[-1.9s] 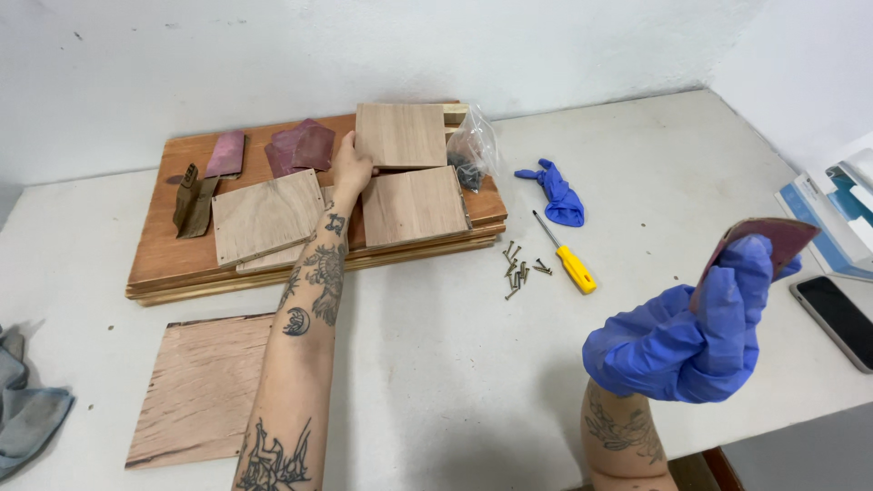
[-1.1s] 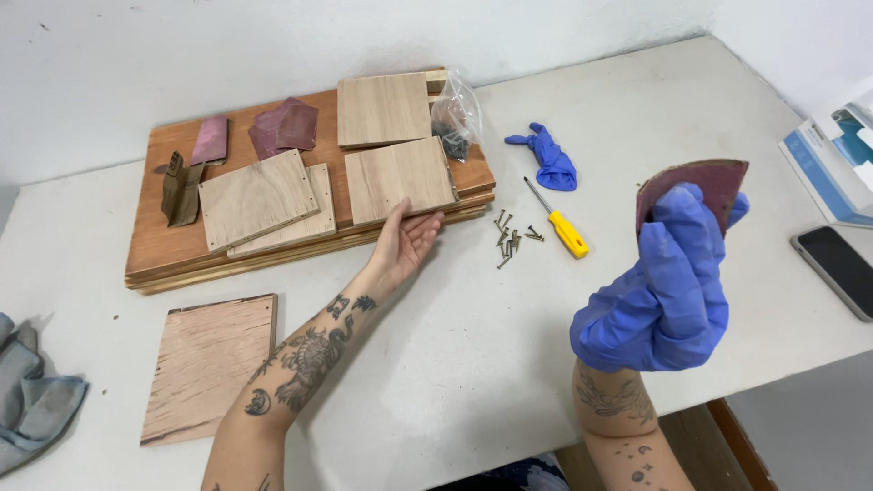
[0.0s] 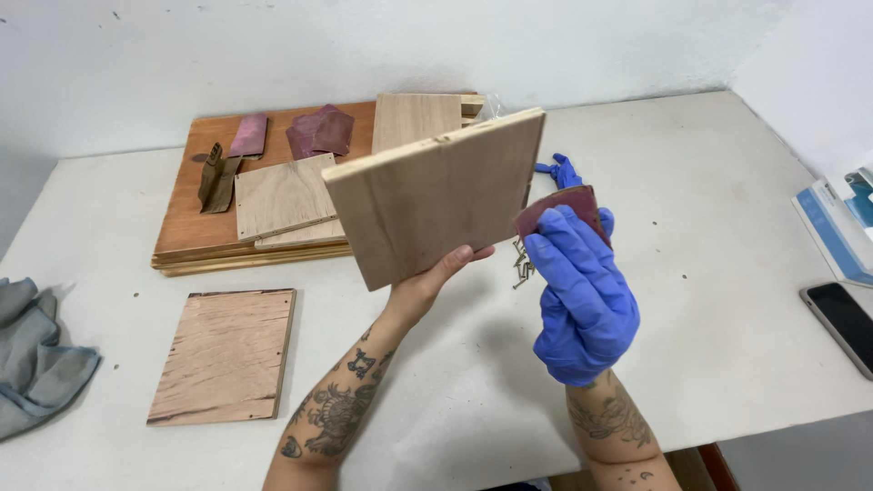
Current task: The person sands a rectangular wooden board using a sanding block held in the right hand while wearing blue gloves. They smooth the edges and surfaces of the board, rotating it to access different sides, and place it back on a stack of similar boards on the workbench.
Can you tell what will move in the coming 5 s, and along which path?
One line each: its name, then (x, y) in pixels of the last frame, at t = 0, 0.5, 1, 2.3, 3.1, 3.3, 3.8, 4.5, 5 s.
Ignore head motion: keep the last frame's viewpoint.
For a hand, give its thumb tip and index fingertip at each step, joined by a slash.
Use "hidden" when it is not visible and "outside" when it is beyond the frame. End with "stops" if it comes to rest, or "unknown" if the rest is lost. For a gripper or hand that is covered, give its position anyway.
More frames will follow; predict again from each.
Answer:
light plywood board: (436, 199) (484, 243) (471, 254) (529, 259) (521, 247) (520, 259) (515, 254) (528, 263) (525, 267)
maroon sandpaper piece: (562, 211) (525, 209) (541, 184) (647, 202) (540, 297) (650, 193) (643, 186) (680, 174) (568, 182)
left hand: (455, 247)/(474, 234) (444, 327)/(477, 300) (427, 315)/(476, 266) (474, 305)/(504, 259) (462, 289)/(498, 251) (467, 292)/(509, 260) (469, 289)/(505, 249) (464, 298)/(500, 256) (454, 294)/(490, 258)
right hand: (556, 284)/(539, 242) (498, 272)/(489, 221) (533, 246)/(518, 211) (615, 274)/(623, 235) (507, 340)/(481, 330) (608, 261)/(611, 223) (575, 272)/(563, 242) (627, 238)/(641, 193) (540, 232)/(582, 198)

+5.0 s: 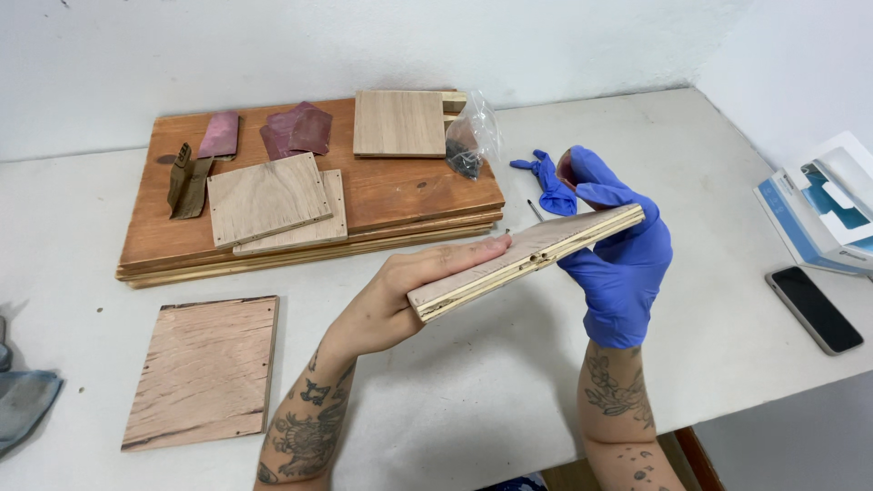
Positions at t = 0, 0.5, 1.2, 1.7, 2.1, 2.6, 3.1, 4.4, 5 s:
light plywood board: (525, 259) (535, 268) (453, 269) (467, 246) (480, 243) (472, 241) (466, 242) (436, 237) (445, 233)
maroon sandpaper piece: (567, 173) (573, 202) (624, 166) (598, 257) (572, 260) (558, 268) (581, 219) (542, 220) (557, 251)
left hand: (461, 289)/(496, 251) (455, 303)/(488, 249) (480, 284)/(471, 268) (430, 273)/(451, 247) (457, 269)/(480, 256) (458, 265)/(482, 252) (464, 276)/(485, 253) (452, 264)/(473, 259) (385, 313)/(414, 203)
right hand: (541, 223)/(581, 188) (551, 243)/(589, 225) (621, 199)/(645, 167) (597, 285)/(611, 316) (558, 271)/(568, 293) (531, 274)/(541, 280) (516, 282)/(533, 244) (502, 298)/(508, 256) (487, 318)/(493, 270)

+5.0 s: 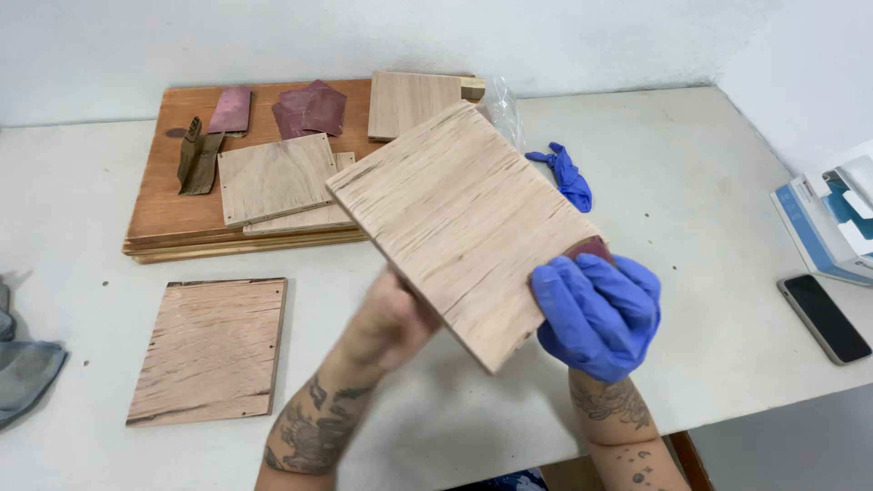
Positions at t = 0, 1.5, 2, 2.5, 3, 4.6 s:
light plywood board: (467, 229) (366, 179) (422, 181) (440, 200) (446, 189) (367, 184)
maroon sandpaper piece: (584, 254) (506, 246) (562, 260) (601, 259) hidden (562, 308)
left hand: (403, 309)/(432, 194) (394, 255)/(389, 207) (364, 226)/(377, 197) (410, 240)/(438, 188) (468, 287)/(449, 216) (427, 295)/(415, 211)
right hand: (507, 319)/(515, 270) (483, 303)/(467, 274) (593, 256)/(567, 235) (658, 272)/(642, 249) (496, 295)/(514, 270) (570, 294)/(516, 302)

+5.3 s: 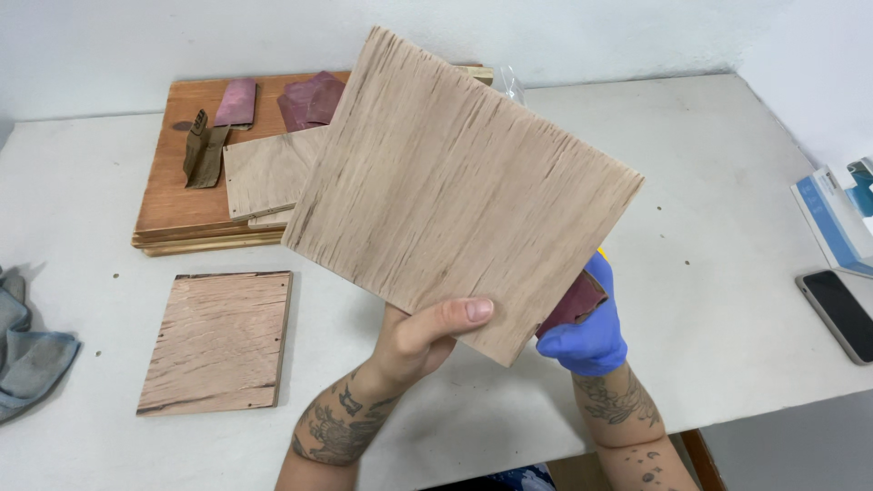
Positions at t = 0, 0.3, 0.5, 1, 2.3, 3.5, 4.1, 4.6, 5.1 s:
light plywood board: (457, 198) (397, 191) (393, 196) (427, 196) (453, 202) (405, 188) (422, 181) (482, 203) (465, 202)
maroon sandpaper piece: (574, 303) (571, 288) (589, 280) (552, 306) (561, 308) (529, 315) (563, 296) (558, 329) (544, 332)
left hand: (483, 311)/(492, 236) (457, 299)/(445, 203) (455, 306)/(446, 242) (481, 292)/(476, 249) (500, 302)/(502, 267) (452, 292)/(431, 231) (445, 273)/(423, 210) (500, 290)/(496, 242) (495, 304)/(491, 258)
right hand: (531, 364)/(555, 229) (574, 328)/(581, 252) (577, 308)/(590, 270) (552, 302)/(553, 298) (553, 310)/(551, 304) (531, 307)/(519, 316) (557, 281)/(558, 301) (553, 319)/(541, 324) (535, 318)/(547, 334)

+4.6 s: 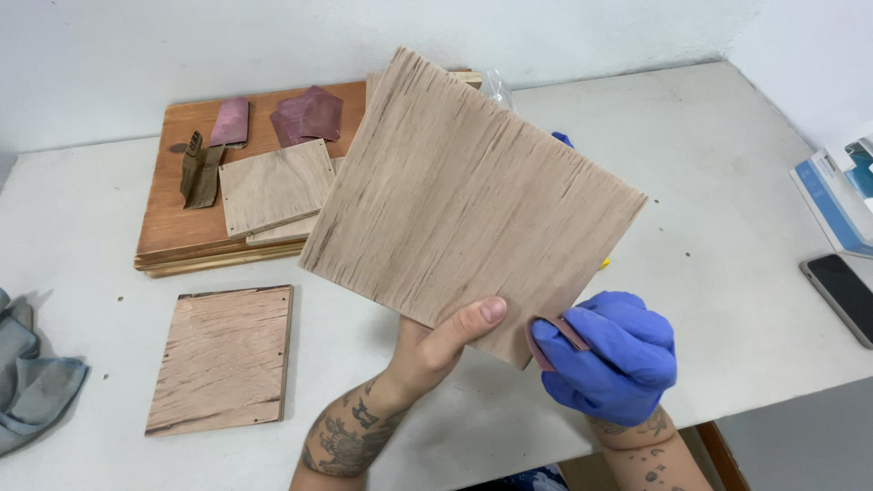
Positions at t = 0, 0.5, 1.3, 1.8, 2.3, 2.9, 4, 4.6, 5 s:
light plywood board: (467, 214) (450, 214) (356, 211) (413, 219) (385, 225) (444, 239) (402, 248) (418, 232) (420, 227)
maroon sandpaper piece: (550, 336) (537, 339) (541, 321) (543, 354) (549, 335) (554, 341) (635, 263) (550, 337) (599, 333)
left hand: (488, 300)/(483, 252) (484, 314)/(479, 268) (342, 313)/(339, 228) (450, 328)/(431, 266) (445, 335)/(421, 267) (496, 336)/(513, 306) (473, 337)/(472, 282) (470, 334)/(468, 283) (456, 332)/(436, 264)
right hand: (544, 326)/(533, 331) (528, 325)/(540, 341) (540, 305)/(539, 326) (531, 337)/(547, 348) (536, 319)/(551, 334) (542, 325)/(548, 340) (610, 277)/(613, 264) (553, 347)/(540, 331) (586, 334)/(580, 326)

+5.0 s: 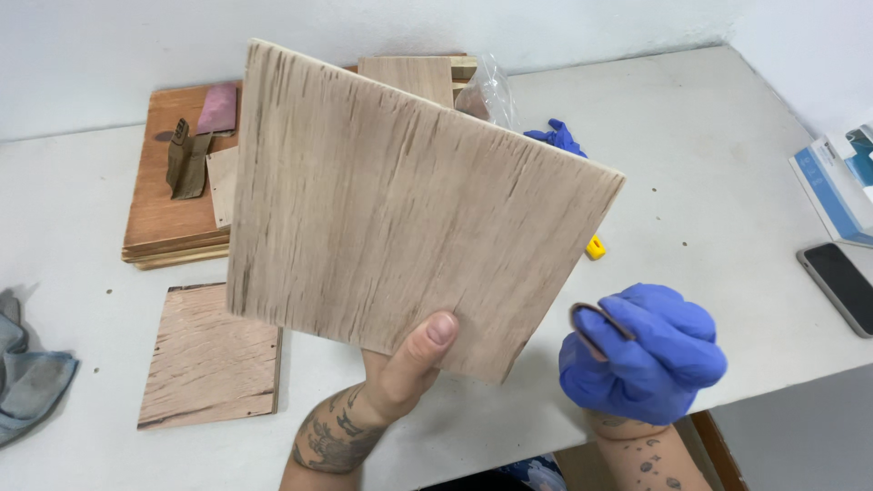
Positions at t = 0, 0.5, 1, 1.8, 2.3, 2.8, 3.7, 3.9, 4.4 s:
light plywood board: (412, 215) (419, 232) (409, 229) (441, 219) (474, 219) (424, 205) (429, 208) (454, 217) (497, 232)
maroon sandpaper piece: (595, 323) (628, 394) (504, 441) (585, 379) (559, 359) (542, 341) (536, 326) (593, 314) (770, 272)
left hand: (449, 323)/(428, 254) (437, 333)/(422, 259) (452, 327)/(423, 249) (464, 307)/(435, 240) (495, 305)/(483, 247) (429, 268)/(423, 204) (473, 294)/(448, 232) (492, 323)/(487, 272) (473, 327)/(482, 235)
right hand: (581, 325)/(576, 317) (621, 403)/(617, 393) (495, 418)/(541, 414) (578, 384)/(574, 375) (556, 358)/(550, 352) (542, 350)/(530, 338) (540, 338)/(529, 323) (587, 316)/(584, 309) (775, 289)/(753, 281)

